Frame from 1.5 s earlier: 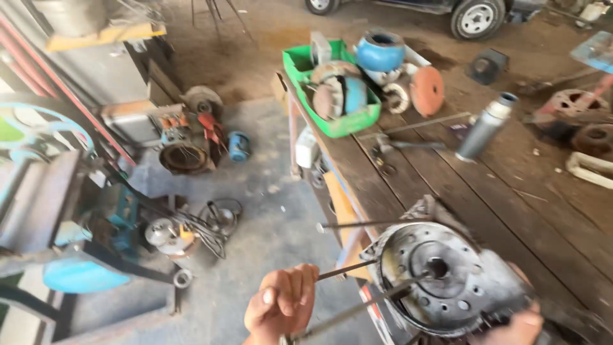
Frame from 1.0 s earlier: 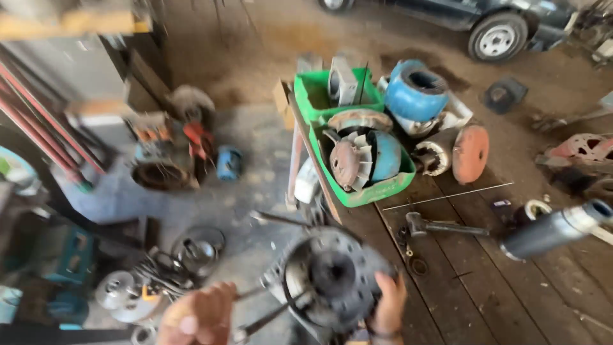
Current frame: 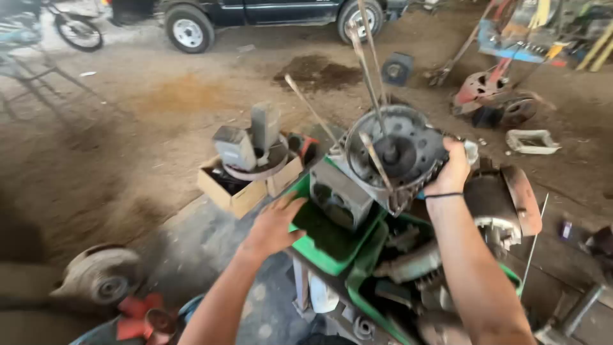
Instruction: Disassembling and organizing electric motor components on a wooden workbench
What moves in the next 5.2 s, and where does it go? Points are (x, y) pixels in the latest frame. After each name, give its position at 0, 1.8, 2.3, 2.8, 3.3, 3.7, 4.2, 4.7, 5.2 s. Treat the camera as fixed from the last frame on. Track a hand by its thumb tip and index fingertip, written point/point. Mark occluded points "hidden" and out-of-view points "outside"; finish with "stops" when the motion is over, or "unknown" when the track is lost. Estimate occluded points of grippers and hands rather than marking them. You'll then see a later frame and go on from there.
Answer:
grey motor end housing with long bolts: (395, 151) (319, 182) stops
green bin filled with motor parts: (431, 283) (431, 283) (431, 283) (431, 283) (413, 279) (409, 287) (396, 302) (419, 339) (419, 344)
left hand: (303, 230)/(303, 196) (261, 243)/(282, 214) unknown
right hand: (447, 131)/(445, 133) (337, 176)/(364, 171) (320, 243)/(324, 240) outside outside outside outside outside/(521, 337) (499, 296)/(497, 290)

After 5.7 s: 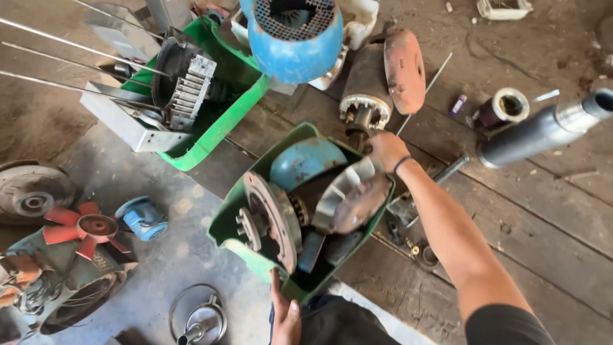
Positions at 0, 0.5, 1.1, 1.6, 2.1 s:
green bin filled with motor parts: (305, 213) (301, 217) (302, 223) (316, 215) (322, 210)
left hand: (293, 301)/(275, 269) (236, 292)/(241, 276) (241, 201)/(249, 181) (257, 182)/(267, 165) (263, 187)/(271, 167)
right hand: (369, 156)/(369, 151) (387, 177)/(386, 174) (340, 251)/(371, 237) (352, 245)/(384, 231) (389, 226)/(390, 214)

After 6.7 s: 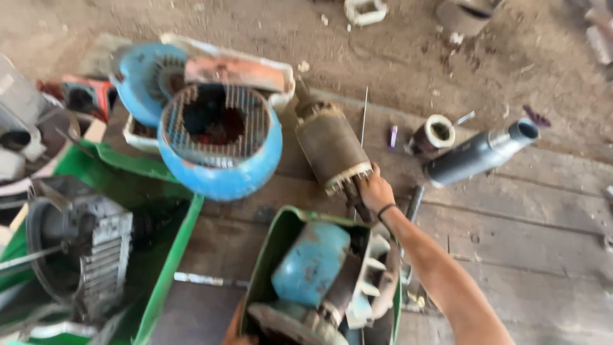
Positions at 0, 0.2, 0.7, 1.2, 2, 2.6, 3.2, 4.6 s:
green bin filled with motor parts: (326, 286) (323, 297) (324, 307) (324, 307) (331, 313) (332, 302) (329, 298) (334, 292)
large brown motor rotor: (331, 147) (333, 148) (336, 151) (335, 149) (325, 144) (308, 134) stops
left hand: (254, 342)/(253, 292) (258, 339)/(256, 291) (256, 332)/(255, 289) (254, 343)/(258, 290) outside/(255, 315) (262, 226)/(258, 223) (280, 215)/(277, 216) (288, 217)/(289, 215)
right hand: (361, 177)/(375, 166) (343, 195)/(379, 161) (381, 221)/(380, 216) (367, 217)/(388, 226) (334, 167)/(358, 135) (310, 163)/(324, 120) (314, 168)/(322, 130) (312, 177)/(313, 148)

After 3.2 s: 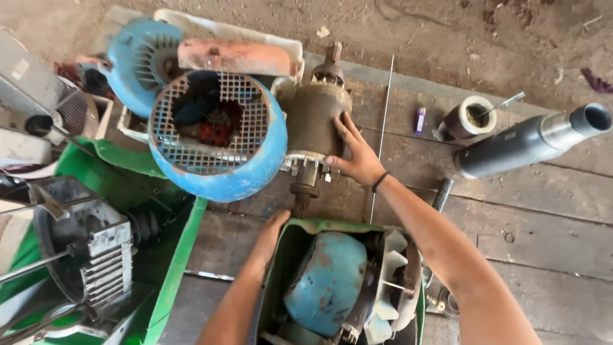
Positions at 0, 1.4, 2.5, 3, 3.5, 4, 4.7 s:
green bin filled with motor parts: (340, 295) (345, 285) (340, 303) (341, 314) (338, 313) (334, 317) (334, 317)
left hand: (288, 208)/(287, 207) (296, 211)/(298, 206) (262, 295)/(264, 269) (265, 311)/(271, 270) (269, 336)/(259, 291) outside outside
right hand: (324, 160)/(334, 115) (322, 168)/(322, 137) (438, 249)/(434, 230) (406, 340)/(420, 304) (420, 344)/(421, 324) outside outside

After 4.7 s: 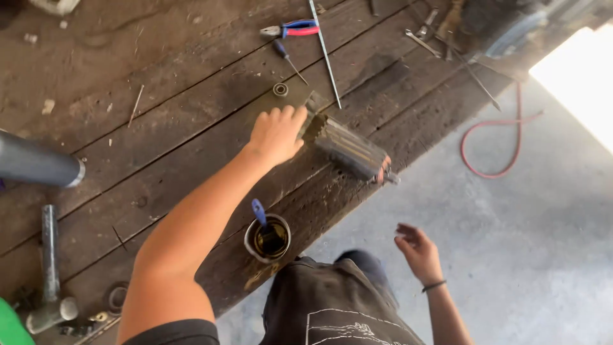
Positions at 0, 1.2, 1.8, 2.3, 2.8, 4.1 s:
steel rotor with fan: (350, 150) (361, 249) outside outside outside outside
left hand: (303, 141)/(302, 110) (370, 242)/(354, 252) outside outside outside outside

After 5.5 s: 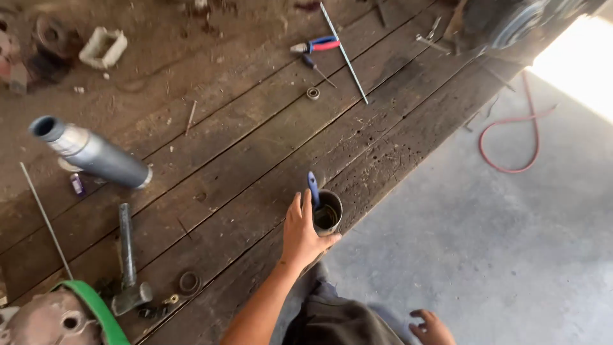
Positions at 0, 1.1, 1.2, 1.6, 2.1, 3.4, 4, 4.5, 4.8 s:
tin can with blue brush: (324, 213) (220, 283) (229, 284) (219, 309) (224, 337) hidden hidden hidden hidden
long threaded metal rod: (344, 53) (346, 48) (347, 51) (349, 85) (197, 259) (77, 264) hidden hidden hidden
left hand: (338, 242)/(307, 197) (246, 274)/(195, 283) (250, 276)/(204, 277) (233, 324)/(181, 299) outside/(187, 333) unknown
right hand: (409, 331)/(411, 319) (366, 100)/(377, 104) (372, 104)/(380, 105) (370, 171)/(368, 172) (297, 248)/(310, 246) (404, 168)/(403, 166) (487, 99)/(492, 90) (462, 74)/(465, 68) (427, 66)/(440, 54)

